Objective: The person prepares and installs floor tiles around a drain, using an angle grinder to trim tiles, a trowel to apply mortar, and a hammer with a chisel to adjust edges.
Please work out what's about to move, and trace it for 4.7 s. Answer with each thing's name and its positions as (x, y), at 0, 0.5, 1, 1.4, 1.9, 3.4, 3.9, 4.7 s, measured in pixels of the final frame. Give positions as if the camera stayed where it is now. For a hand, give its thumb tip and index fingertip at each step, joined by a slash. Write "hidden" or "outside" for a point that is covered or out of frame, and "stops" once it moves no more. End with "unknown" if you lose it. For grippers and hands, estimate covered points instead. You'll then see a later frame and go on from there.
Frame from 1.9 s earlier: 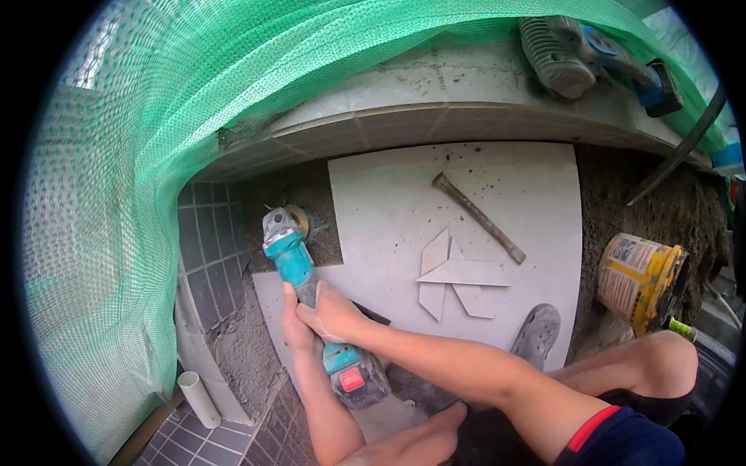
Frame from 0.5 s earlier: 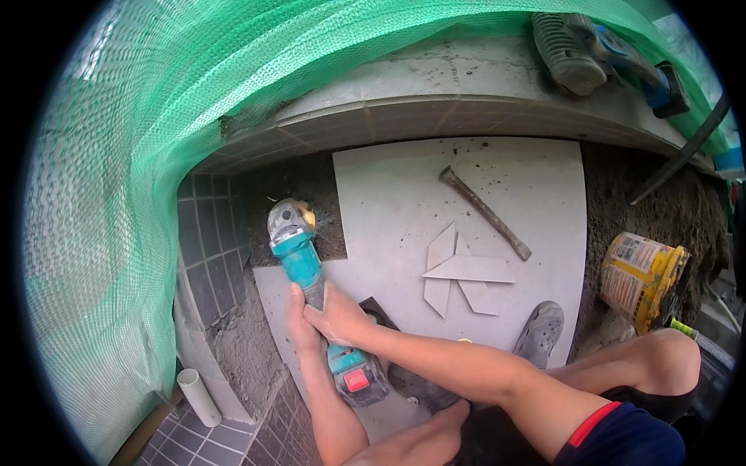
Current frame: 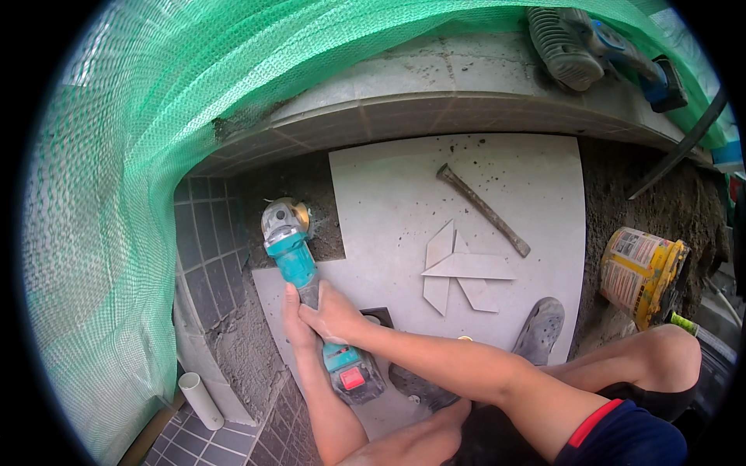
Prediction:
teal cordless angle grinder: (312, 294) (311, 294) (310, 295) (307, 295) (311, 297) (305, 303) (465, 257) (586, 265)
left hand: (287, 286)/(305, 278) (284, 287)/(301, 278) (283, 289)/(300, 281) (282, 289)/(298, 283) (285, 290)/(301, 286) (279, 302)/(295, 286) (370, 292)/(374, 285) (319, 236)/(289, 214)
right hand: (299, 307)/(316, 295) (298, 308)/(313, 293) (296, 310)/(313, 296) (293, 310)/(308, 296) (296, 311)/(313, 296) (295, 320)/(316, 301) (482, 292)/(476, 260) (578, 283)/(574, 268)

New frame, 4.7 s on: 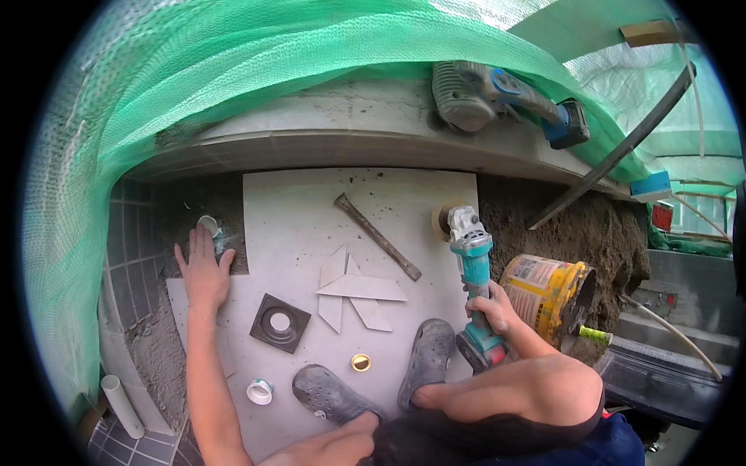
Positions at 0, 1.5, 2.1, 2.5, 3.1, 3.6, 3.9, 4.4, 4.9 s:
teal cordless angle grinder: (477, 287) (470, 272) (472, 273) (468, 266) stops
white trapezoid tile piece: (362, 288) (208, 265) (215, 266) (212, 269) (202, 267) stops
white trapezoid tile piece: (332, 280) (332, 280) (332, 280) (332, 280) (332, 280) (332, 280) (333, 281) (327, 277) (237, 233)
left hand: (227, 252)/(203, 229) (208, 280)/(203, 252) (213, 278)/(209, 250) (219, 276)/(211, 249) (237, 278)/(209, 248) (292, 323)/(283, 304) (325, 301)/(324, 282) (339, 304)/(321, 279) (252, 260)/(225, 245)
right hand: (470, 304)/(467, 291) (465, 281)/(463, 275) (465, 282)/(464, 276) (472, 257)/(477, 233) (422, 280)/(422, 262) (406, 314)/(409, 305) (384, 328)/(400, 311) (364, 329)/(388, 312) (372, 328)/(393, 311)

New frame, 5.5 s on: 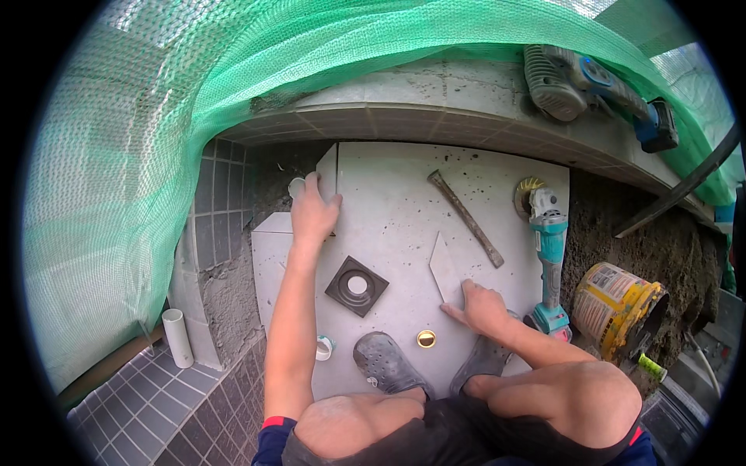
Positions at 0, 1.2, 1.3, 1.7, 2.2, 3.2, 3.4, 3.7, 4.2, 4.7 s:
white trapezoid tile piece: (446, 271) (444, 274) (437, 275) (415, 270) (402, 256) (295, 153) stops
left hand: (338, 198)/(316, 176) (327, 204)/(317, 200) (335, 223)/(332, 224) (407, 269)/(406, 256) (409, 258)/(402, 246) (287, 157)/(285, 157) (290, 158)/(288, 162) (288, 161)/(280, 168) (304, 164)/(294, 148) (289, 294)/(269, 284)
right hand: (445, 308)/(470, 295) (446, 315)/(465, 302) (442, 318)/(461, 305) (439, 308)/(456, 292) (445, 302)/(448, 286) (471, 311)/(472, 301) (472, 311)/(473, 301) (474, 310)/(475, 300) stops

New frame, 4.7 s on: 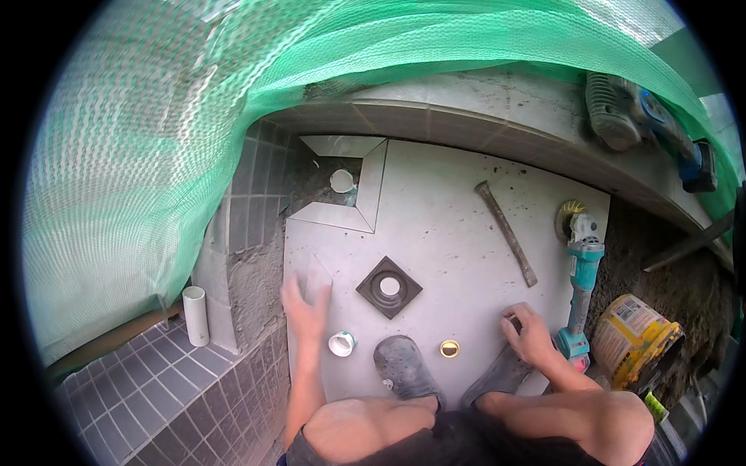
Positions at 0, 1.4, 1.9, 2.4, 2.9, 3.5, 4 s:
white trapezoid tile piece: (316, 280) (300, 164) (300, 163) (303, 161) (307, 161) (302, 174) (302, 174)
left hand: (317, 285)/(298, 272) (317, 176)/(310, 162) (317, 178)/(310, 162) (316, 178)/(310, 165) (314, 179)/(318, 168) (305, 244)/(302, 231) (305, 204)/(303, 175)

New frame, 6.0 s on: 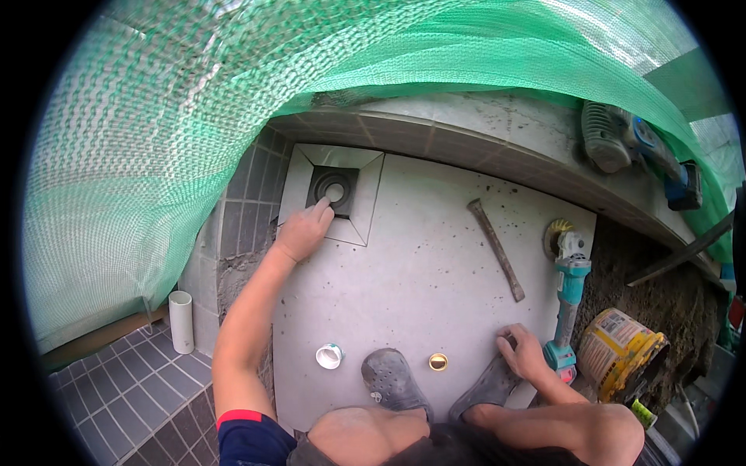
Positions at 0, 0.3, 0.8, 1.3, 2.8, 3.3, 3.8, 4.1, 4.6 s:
left hand: (323, 223)/(324, 216) (330, 217)/(330, 205) (353, 206)/(337, 200) (353, 202)/(338, 202) (331, 195)/(327, 195) (324, 199)/(324, 191) (328, 190)/(309, 179) (329, 188)/(310, 176) (353, 199)/(337, 189)

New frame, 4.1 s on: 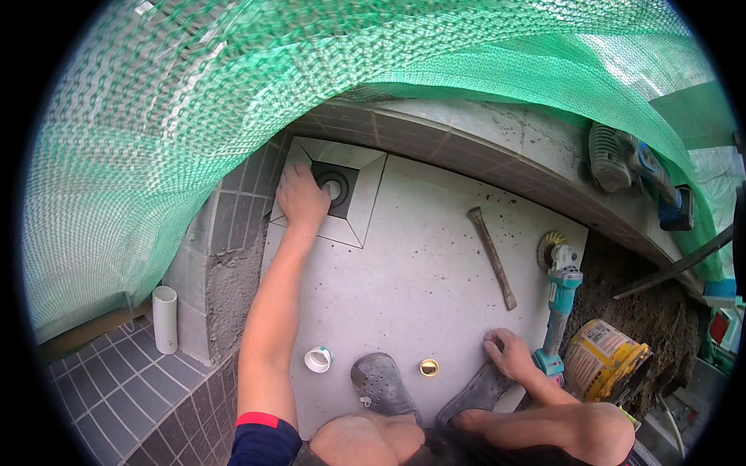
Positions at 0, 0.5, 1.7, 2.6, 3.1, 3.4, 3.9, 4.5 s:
left hand: (326, 185)/(307, 171) (351, 199)/(334, 187) (406, 243)/(373, 202) (362, 264)/(318, 233) (311, 232)/(323, 215) (310, 232)/(324, 218) (305, 232)/(321, 216) (301, 234)/(317, 215)

